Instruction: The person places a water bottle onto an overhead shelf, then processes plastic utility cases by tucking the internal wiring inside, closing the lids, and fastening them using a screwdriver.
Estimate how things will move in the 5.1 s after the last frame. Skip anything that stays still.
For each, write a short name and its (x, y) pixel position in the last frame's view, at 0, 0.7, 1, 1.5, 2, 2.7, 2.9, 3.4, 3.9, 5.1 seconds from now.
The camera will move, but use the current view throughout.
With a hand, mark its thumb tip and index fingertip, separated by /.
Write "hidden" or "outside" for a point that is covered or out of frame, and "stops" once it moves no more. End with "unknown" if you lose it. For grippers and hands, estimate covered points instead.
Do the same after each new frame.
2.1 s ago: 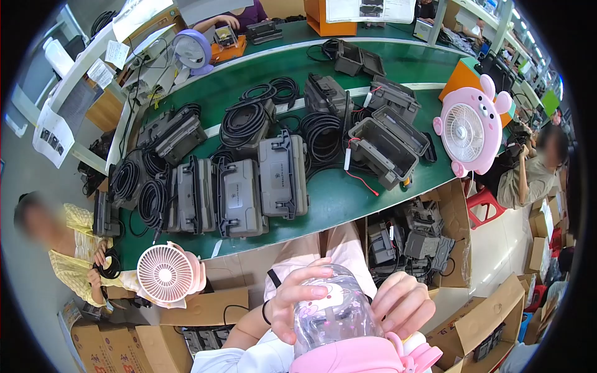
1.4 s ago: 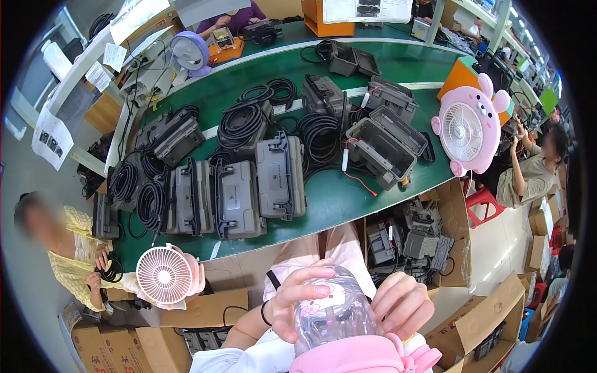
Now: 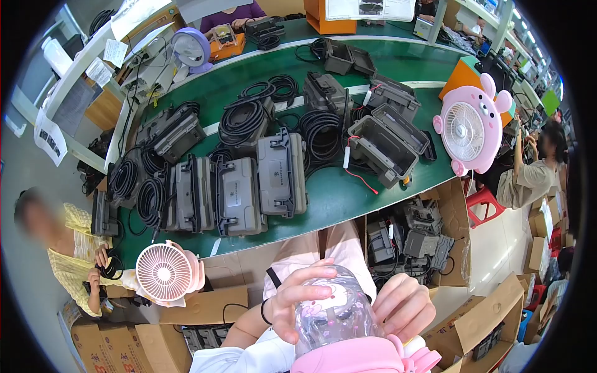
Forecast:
clear water bottle with pink lid: (341, 328) (341, 329) (340, 330) (339, 331) (341, 329) (346, 326) (347, 313) (340, 243) (331, 237) (349, 245)
right hand: (389, 342)/(394, 336) (390, 339)/(391, 337) (389, 340)/(391, 338) (386, 344)/(392, 339) (387, 342)/(393, 338) (399, 333)/(407, 325) (395, 322)/(400, 300) (428, 249)/(418, 207) (409, 217)/(393, 194) (371, 247)/(351, 191)

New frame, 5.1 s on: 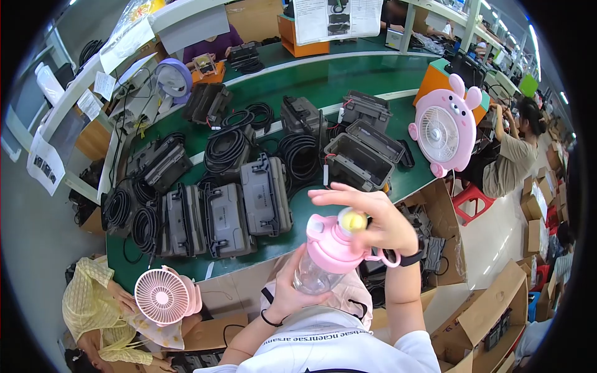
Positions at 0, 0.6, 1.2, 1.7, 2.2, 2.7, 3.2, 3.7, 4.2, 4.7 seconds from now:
clear water bottle with pink lid: (329, 254) (334, 263) (319, 258) (335, 287) (338, 275) (166, 8) outside outside outside outside
gray plastic utility case with cable: (208, 104) (208, 104) (208, 104) (208, 104) (208, 104) (208, 104) (208, 104) (208, 104) (189, 112) (214, 84)
left hand: (331, 296)/(306, 244) (328, 306)/(314, 245) (322, 293)/(299, 245) (320, 318)/(327, 266) (328, 293)/(308, 248) (220, 30)/(140, 27) outside (193, 7)/outside (203, 125)/(191, 117) (197, 81)/(201, 80)
right hand: (346, 250)/(322, 203) (373, 283)/(341, 228) (333, 270)/(304, 222) (379, 316)/(346, 312) (359, 304)/(351, 258) (310, 217)/(308, 212) (307, 215)/(308, 210) (307, 214)/(305, 209) (308, 211)/(307, 204) (309, 213)/(308, 209)

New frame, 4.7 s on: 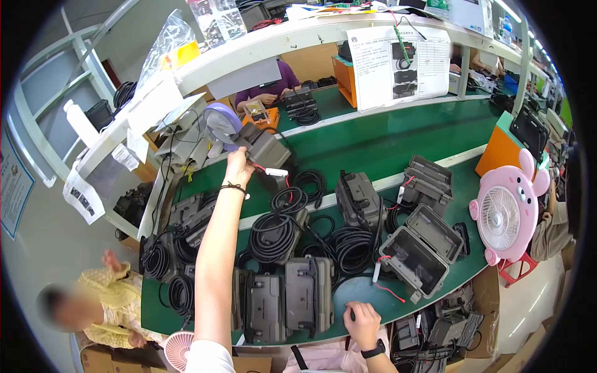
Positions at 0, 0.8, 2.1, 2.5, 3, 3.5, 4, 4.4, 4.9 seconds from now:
gray plastic utility case with cable: (262, 149) (258, 227) (141, 187) (152, 146) (170, 206) (235, 265) (390, 324) (379, 320) (375, 325)
left hand: (244, 145)/(248, 142) (208, 247)/(221, 239) (96, 268)/(92, 250) (87, 218)/(80, 197) (126, 289)/(124, 274) (181, 321)/(194, 290) outside/(374, 363) (351, 364)/(382, 355) (350, 364)/(377, 353)
right hand: (351, 308)/(350, 306) (372, 295)/(373, 287) (305, 336)/(319, 304) (315, 329)/(324, 302) (338, 205)/(330, 188) (416, 269)/(427, 266) (421, 312)/(427, 310) (425, 296)/(426, 292) (431, 314)/(429, 295)

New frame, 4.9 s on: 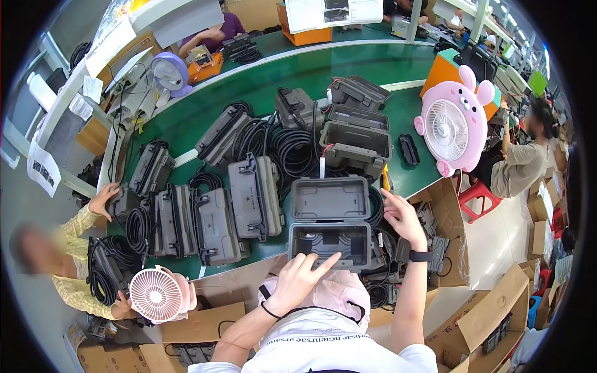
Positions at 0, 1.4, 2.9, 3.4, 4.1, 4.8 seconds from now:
left hand: (313, 272)/(338, 253) (310, 252)/(308, 243) (304, 257)/(282, 248) (306, 258)/(278, 252) (308, 253)/(286, 249) (306, 256)/(294, 240)
right hand: (389, 216)/(382, 194) (351, 230)/(363, 205) (363, 230)/(378, 207) (387, 232)/(379, 217) (354, 242)/(366, 214) (357, 237)/(369, 209)

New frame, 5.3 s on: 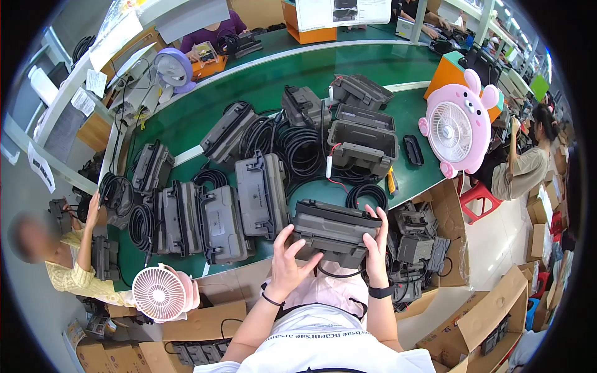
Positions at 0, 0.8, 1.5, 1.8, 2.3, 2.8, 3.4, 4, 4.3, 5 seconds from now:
right hand: (364, 236)/(378, 206) (365, 251)/(369, 245) (362, 247)/(374, 231) (369, 248)/(376, 217) (365, 231)/(374, 210) (363, 222)/(379, 196) (354, 237)/(359, 217) (368, 235)/(360, 219) (369, 236)/(359, 224) (394, 185)/(396, 178)

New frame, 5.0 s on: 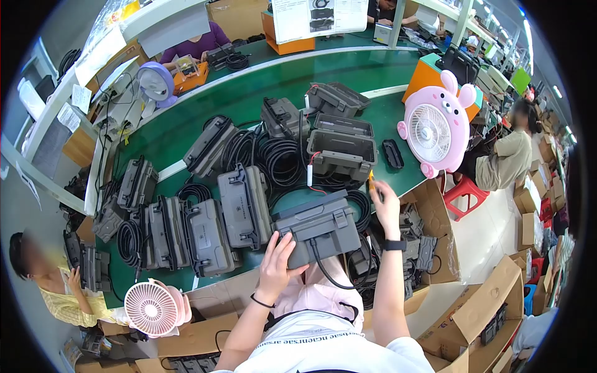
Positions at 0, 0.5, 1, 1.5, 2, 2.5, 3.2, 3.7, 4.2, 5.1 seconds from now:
gray plastic utility case with cable: (318, 229) (318, 228) (328, 208) (322, 199) (324, 198) stops
yellow-handled screwdriver: (372, 182) (379, 211) (399, 240) (361, 252) (363, 249) (367, 249) (364, 250) (365, 249) (359, 254) (358, 256)
left hand: (307, 265)/(292, 242) (319, 246)/(307, 222) (325, 218)/(318, 195) (308, 204)/(308, 182) (307, 204)/(309, 182) stops
right hand: (375, 190)/(376, 182) (384, 216)/(385, 217) (393, 261)/(397, 250) (371, 271)/(375, 258) (375, 264)/(376, 259) (381, 266)/(373, 260) (377, 266)/(372, 264) (373, 265)/(378, 250) (371, 270)/(373, 263) (367, 272)/(367, 267)

